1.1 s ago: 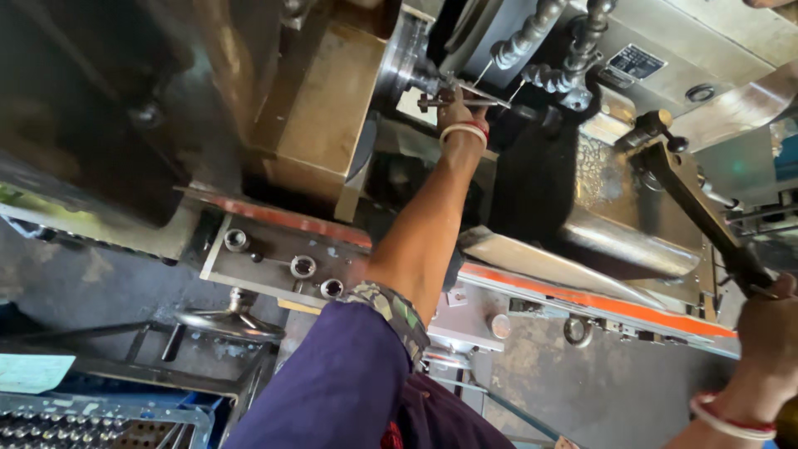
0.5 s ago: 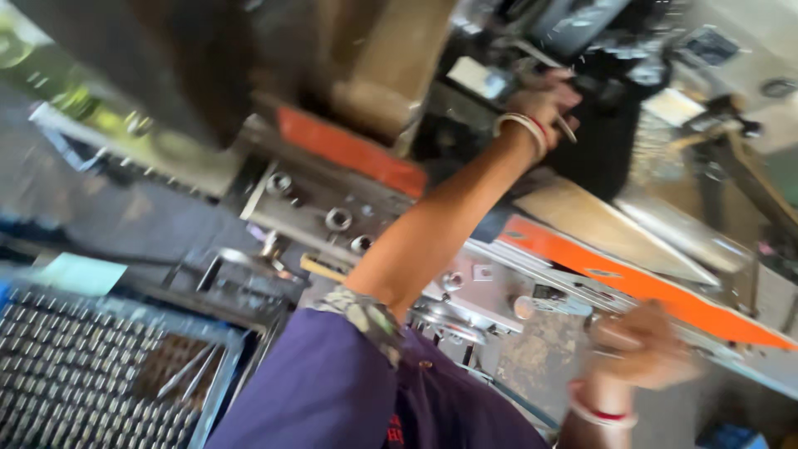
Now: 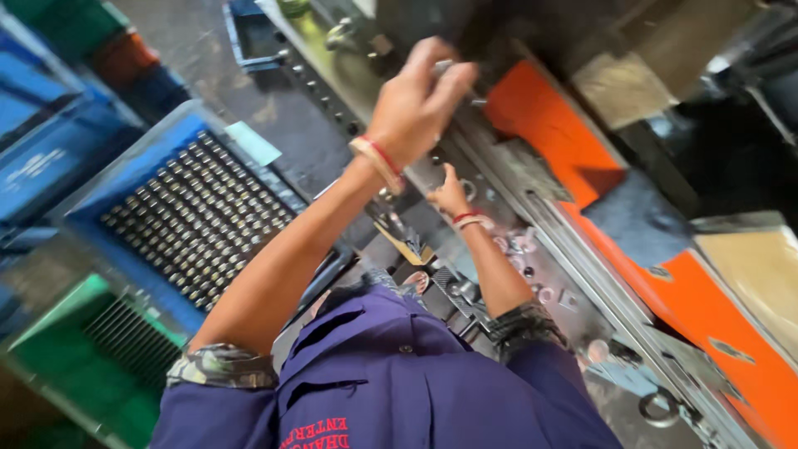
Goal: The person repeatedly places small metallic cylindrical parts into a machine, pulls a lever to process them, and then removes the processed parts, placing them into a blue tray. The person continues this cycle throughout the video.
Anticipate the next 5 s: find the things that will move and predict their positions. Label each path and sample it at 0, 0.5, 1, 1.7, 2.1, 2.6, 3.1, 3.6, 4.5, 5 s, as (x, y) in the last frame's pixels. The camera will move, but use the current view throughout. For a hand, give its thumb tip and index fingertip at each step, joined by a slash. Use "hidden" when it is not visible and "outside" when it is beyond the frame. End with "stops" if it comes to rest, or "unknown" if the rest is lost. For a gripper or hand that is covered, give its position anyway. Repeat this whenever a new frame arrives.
shiny steel shaft: (533, 188) (275, 185) (227, 230) (281, 270) stops
shiny steel shaft: (296, 267) (296, 267) (296, 267) (296, 267) (300, 278) (256, 237) (258, 249) (250, 277) (236, 306) (229, 276)
small metal clamp: (443, 69) (298, 163) (268, 205) hidden hidden (248, 216) (271, 208) (245, 242) (243, 257) (210, 218)
left hand: (465, 79)/(453, 71) (291, 137)/(295, 161) (272, 190)/(268, 209) (303, 213)/(302, 218) (303, 217)/(305, 218) (258, 215)/(257, 222) (256, 201)/(271, 210) (266, 223)/(267, 241) (267, 244)/(269, 271) (198, 201)/(210, 209)
right hand: (423, 186)/(437, 152) (319, 157)/(318, 181) (278, 215)/(296, 215) (329, 265)/(328, 264) (333, 268)/(330, 262) (293, 246)/(296, 235) (280, 255)/(295, 252) (294, 274)/(295, 267) (280, 292)/(311, 314) (393, 277)/(402, 296)

